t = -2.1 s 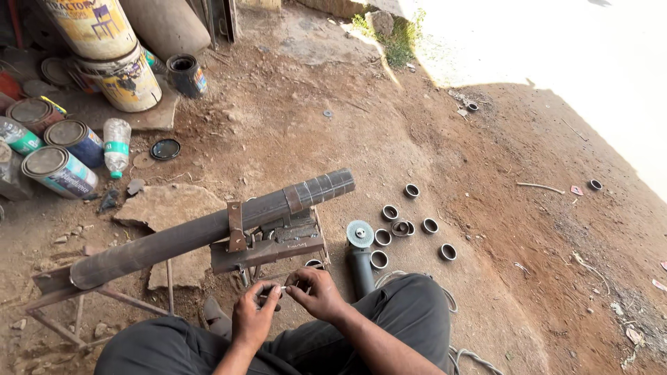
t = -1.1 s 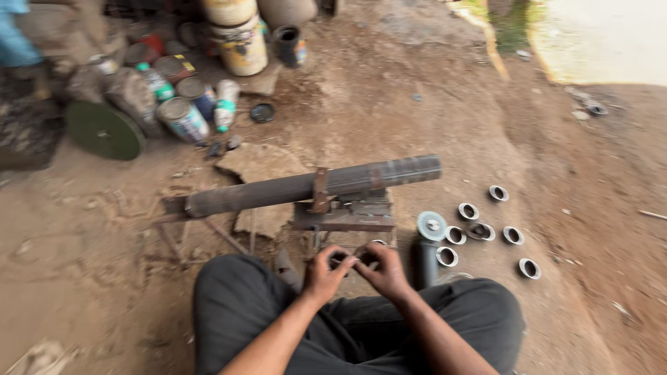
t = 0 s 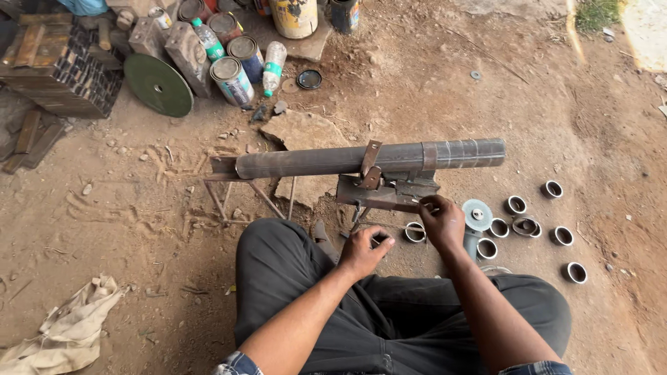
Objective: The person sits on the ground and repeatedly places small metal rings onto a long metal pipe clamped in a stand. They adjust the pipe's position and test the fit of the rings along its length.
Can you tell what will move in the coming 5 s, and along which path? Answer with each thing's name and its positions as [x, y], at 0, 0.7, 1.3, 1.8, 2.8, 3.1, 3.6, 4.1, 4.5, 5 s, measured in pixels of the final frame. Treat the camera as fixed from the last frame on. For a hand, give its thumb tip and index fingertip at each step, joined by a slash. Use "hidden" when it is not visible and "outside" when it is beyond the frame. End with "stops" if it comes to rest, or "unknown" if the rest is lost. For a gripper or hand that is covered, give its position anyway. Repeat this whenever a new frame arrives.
left hand: [393, 241]/[387, 242] [403, 251]/[398, 245] [410, 250]/[405, 244] [409, 252]/[405, 246] [397, 253]/[395, 252] [397, 252]/[395, 252] [398, 252]/[396, 253] [401, 246]/[393, 246] [338, 174]/[328, 155] [305, 169]/[314, 142]
right hand: [421, 208]/[423, 203] [403, 256]/[406, 238] [396, 254]/[397, 237] [392, 254]/[397, 242] [394, 265]/[397, 254] [394, 265]/[397, 255] [396, 267]/[398, 256] [399, 265]/[400, 255] [398, 259]/[399, 251] [402, 260]/[403, 251]

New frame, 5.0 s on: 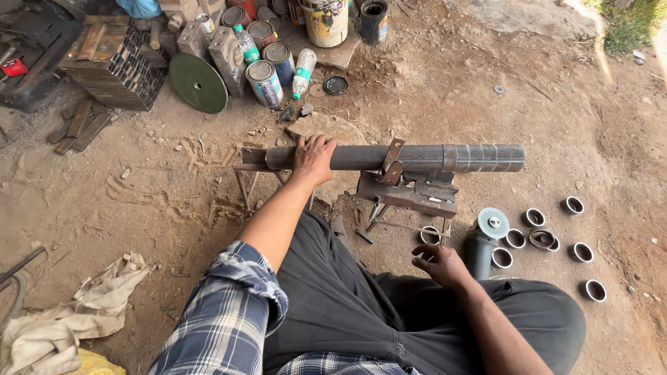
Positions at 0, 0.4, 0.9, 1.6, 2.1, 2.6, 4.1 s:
long dark metal pipe with chalk lines: [394, 157] [395, 155] [404, 156] [387, 165] [385, 170] stops
left hand: [323, 167]/[333, 142] [328, 170]/[336, 152] [331, 167]/[341, 151] [337, 181]/[338, 162] [335, 184]/[335, 167] [336, 187]/[336, 166] [339, 182]/[338, 161]
right hand: [414, 261]/[415, 253] [415, 259]/[415, 251] [410, 260]/[410, 252] [417, 241]/[421, 234] [448, 189]/[447, 144] [450, 181]/[449, 164] [443, 184]/[443, 165]

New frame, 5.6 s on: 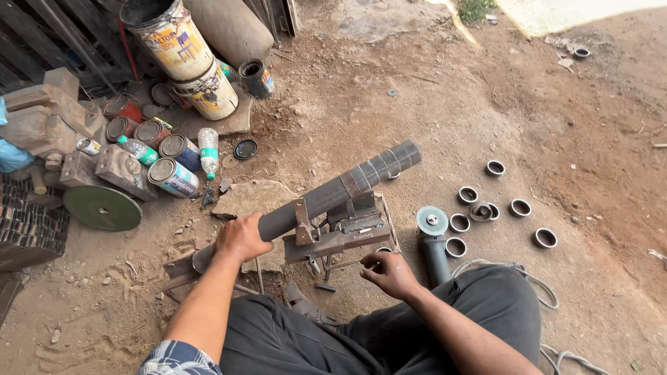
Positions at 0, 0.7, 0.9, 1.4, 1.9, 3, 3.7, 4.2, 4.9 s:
right hand: [361, 273]/[363, 262] [361, 248]/[366, 226] [366, 213]/[378, 196] [356, 191]/[359, 194] [350, 191]/[359, 191] [347, 194]/[356, 193] [346, 189]/[350, 192] [351, 191]/[355, 191] [346, 188]/[352, 190]

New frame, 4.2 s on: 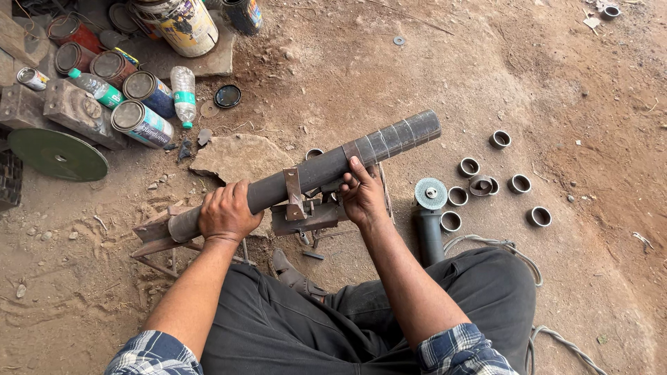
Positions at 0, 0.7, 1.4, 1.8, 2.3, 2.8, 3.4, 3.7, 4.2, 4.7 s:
left hand: [259, 208]/[243, 179] [259, 211]/[243, 181] [258, 208]/[243, 180] [259, 210]/[243, 181] [259, 208]/[243, 179] [260, 209]/[242, 180] [257, 208]/[243, 182] [258, 210]/[241, 176] [246, 225]/[247, 190] [260, 203]/[247, 172]
right hand: [356, 158]/[359, 157] [351, 154]/[356, 155] [352, 157]/[367, 153] [351, 156]/[363, 154] [348, 153]/[362, 155] [351, 157]/[362, 152] [352, 160]/[371, 157] [362, 201]/[376, 185] [355, 225]/[357, 214] [396, 225]/[399, 209]

